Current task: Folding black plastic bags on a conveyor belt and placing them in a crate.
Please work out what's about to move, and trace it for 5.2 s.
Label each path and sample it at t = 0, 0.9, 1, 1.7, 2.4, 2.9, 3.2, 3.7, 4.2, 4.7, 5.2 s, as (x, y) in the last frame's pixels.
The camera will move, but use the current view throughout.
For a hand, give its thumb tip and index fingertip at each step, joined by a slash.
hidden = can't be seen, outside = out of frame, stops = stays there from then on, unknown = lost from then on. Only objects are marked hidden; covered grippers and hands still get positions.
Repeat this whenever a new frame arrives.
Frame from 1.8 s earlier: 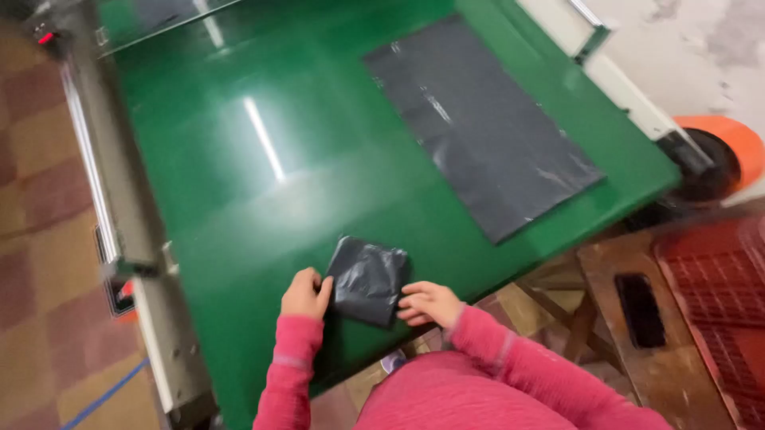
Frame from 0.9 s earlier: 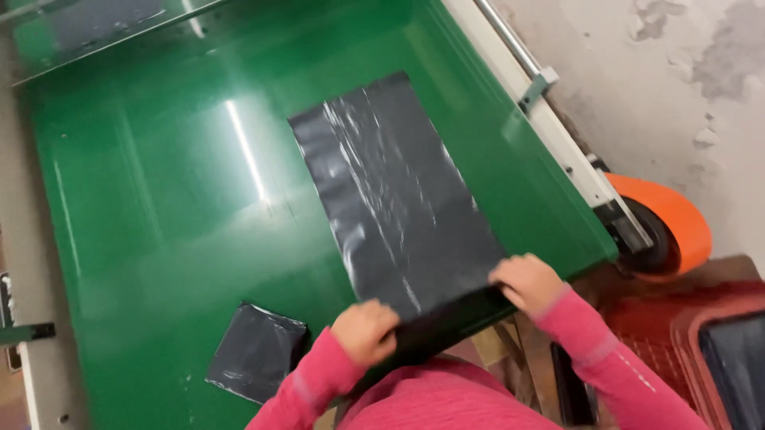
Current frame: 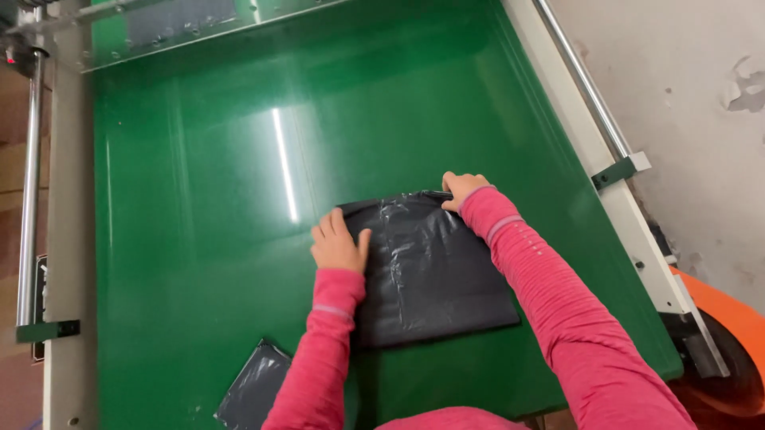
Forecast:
black plastic bag: (253, 388) (253, 388) (253, 388) (253, 388) (271, 411) (283, 426) outside (283, 378) (292, 371) (285, 391) outside
black plastic bag: (428, 270) (423, 317) (426, 313) (466, 315) outside (275, 416) outside (276, 375) (282, 373) (278, 396) outside
left hand: (365, 234)/(339, 215) (376, 354)/(368, 332) (377, 361)/(375, 354) (442, 299)/(419, 289) (219, 429)/(205, 416) (250, 399)/(229, 381) outside/(236, 424) (21, 354)/(27, 343) (22, 340)/(35, 328) outside outside
right hand: (443, 204)/(446, 189) (466, 348)/(457, 329) (421, 379)/(407, 342) (487, 320)/(481, 317) (301, 425)/(303, 396) (302, 404)/(316, 378) (281, 411)/(280, 369) (296, 368)/(299, 343) (307, 366)/(316, 340) (306, 385)/(313, 363) outside

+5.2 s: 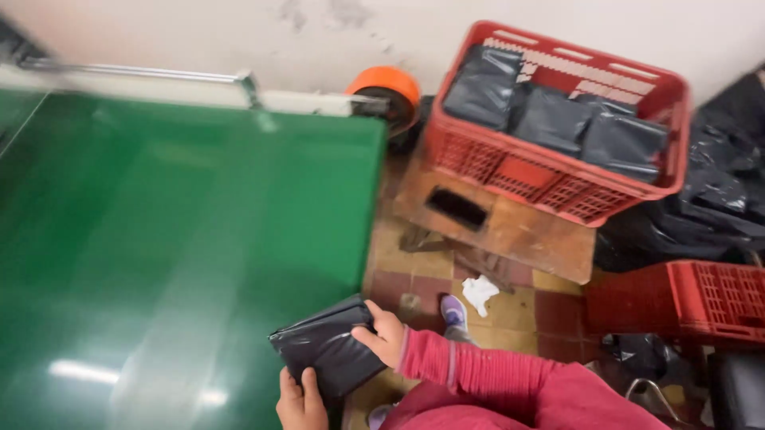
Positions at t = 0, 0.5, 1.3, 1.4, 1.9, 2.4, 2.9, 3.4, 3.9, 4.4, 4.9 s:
black plastic bag: (329, 352) (498, 134) hidden hidden hidden hidden hidden hidden hidden hidden hidden
black plastic bag: (329, 348) (509, 107) (533, 56) outside outside outside outside outside hidden hidden hidden
left hand: (308, 370)/(300, 358) (469, 175)/(462, 162) (422, 137)/(420, 134) (422, 137)/(420, 134) (403, 155)/(399, 153) (398, 182)/(391, 180) (451, 115)/(448, 108) (475, 138)/(468, 135) (463, 194)/(455, 194) (349, 410)/(361, 426) outside
right hand: (352, 330)/(347, 310) (531, 120)/(525, 99) (548, 71)/(554, 80) (567, 25)/(578, 15) (425, 169)/(432, 134) (398, 151)/(410, 118) (499, 59)/(499, 27) (507, 72)/(504, 46) (451, 73)/(439, 64) (393, 234)/(395, 234) (337, 424)/outside

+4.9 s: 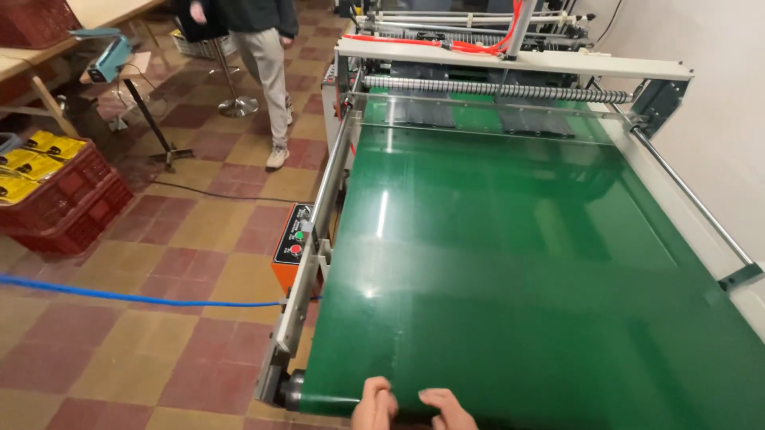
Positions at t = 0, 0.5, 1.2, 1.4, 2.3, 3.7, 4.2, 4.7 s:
black plastic bag: (423, 112) (423, 112) (423, 112) (423, 112) (423, 112) (428, 275) (425, 278) (453, 275)
left hand: (380, 387)/(387, 382) (414, 377)/(421, 339) unknown
right hand: (434, 412)/(425, 395) (426, 321)/(413, 301) (464, 333)/(460, 317) (464, 377)/(464, 355) (458, 425)/(462, 388) (462, 411)/(466, 367) (463, 388)/(466, 376) (513, 329)/(510, 322)

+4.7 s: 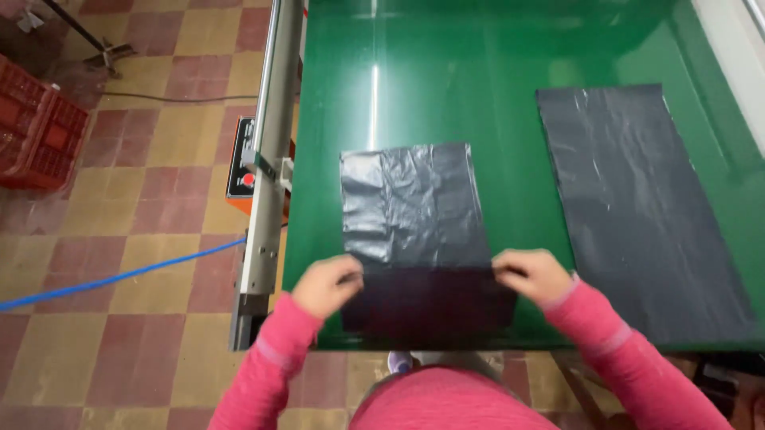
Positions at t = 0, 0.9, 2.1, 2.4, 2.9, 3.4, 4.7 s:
black plastic bag: (418, 239) (424, 216) (437, 271) (459, 278) (455, 248) stops
black plastic bag: (639, 215) (639, 215) (639, 215) (639, 215) (644, 200) (599, 247) (630, 242)
left hand: (360, 283)/(358, 274) (326, 217)/(371, 222) (399, 252)/(400, 276) (432, 260)/(417, 260) (622, 336)/(636, 311) (572, 199)/(561, 192) (590, 275)/(594, 245)
right hand: (499, 277)/(495, 268) (472, 235)/(464, 222) (438, 308)/(435, 301) (482, 315)/(480, 303) (651, 334)/(652, 305) (699, 210)/(699, 203) (679, 278)/(679, 266)

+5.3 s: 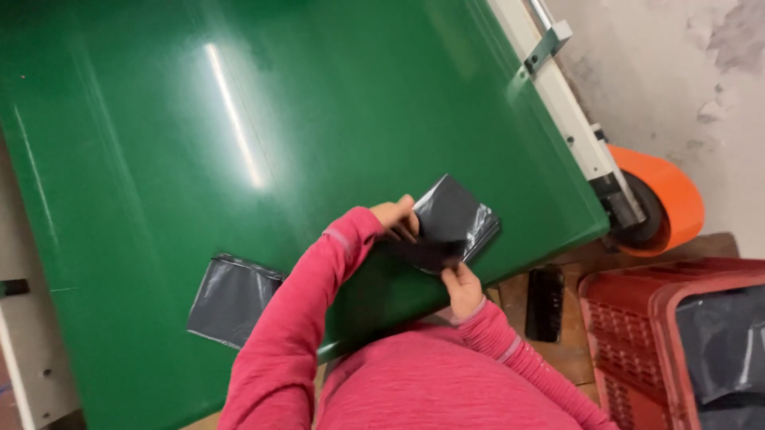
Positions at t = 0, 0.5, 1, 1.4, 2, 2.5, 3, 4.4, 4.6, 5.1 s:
black plastic bag: (233, 301) (233, 301) (215, 329) (217, 328) (435, 414) (557, 391) outside outside outside hidden
black plastic bag: (448, 225) (460, 243) (162, 353) (182, 344) outside (559, 390) outside outside outside hidden
black plastic bag: hidden hidden hidden hidden hidden hidden outside (38, 416) (39, 424) (28, 311)
left hand: (414, 220)/(414, 233) (443, 226)/(430, 224) (174, 312)/(156, 316) (202, 303)/(176, 301) (410, 389)/(416, 377) (430, 416)/(425, 409) outside outside outside outside/(50, 332)
right hand: (446, 273)/(441, 264) (481, 255)/(477, 252) (253, 322)/(259, 292) (251, 320)/(265, 293) (420, 354)/(429, 339) (545, 428)/(552, 424) (356, 378)/(357, 370) (294, 387)/(287, 379) (301, 398)/(288, 397) (167, 275)/(164, 266)

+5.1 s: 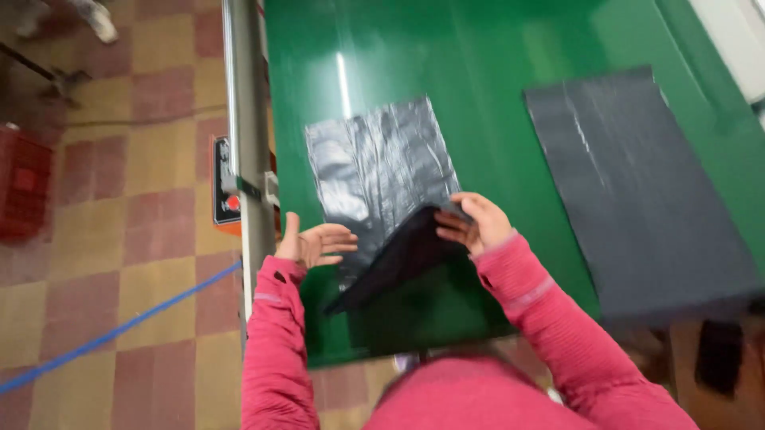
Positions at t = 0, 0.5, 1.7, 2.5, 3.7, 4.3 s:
black plastic bag: (385, 203) (376, 173) (390, 185) (420, 218) (410, 220) (410, 220)
black plastic bag: (639, 193) (639, 193) (639, 193) (639, 193) (616, 211) (585, 206)
left hand: (299, 219)/(350, 237) (311, 175)/(300, 173) (358, 241)/(345, 220) (394, 201)/(377, 211) (626, 153)/(617, 147) (600, 148)/(577, 140)
right hand: (466, 208)/(455, 204) (403, 94)/(400, 107) (423, 216)/(409, 195) (437, 229)/(437, 229) (728, 185)/(737, 165) (635, 145)/(639, 134)

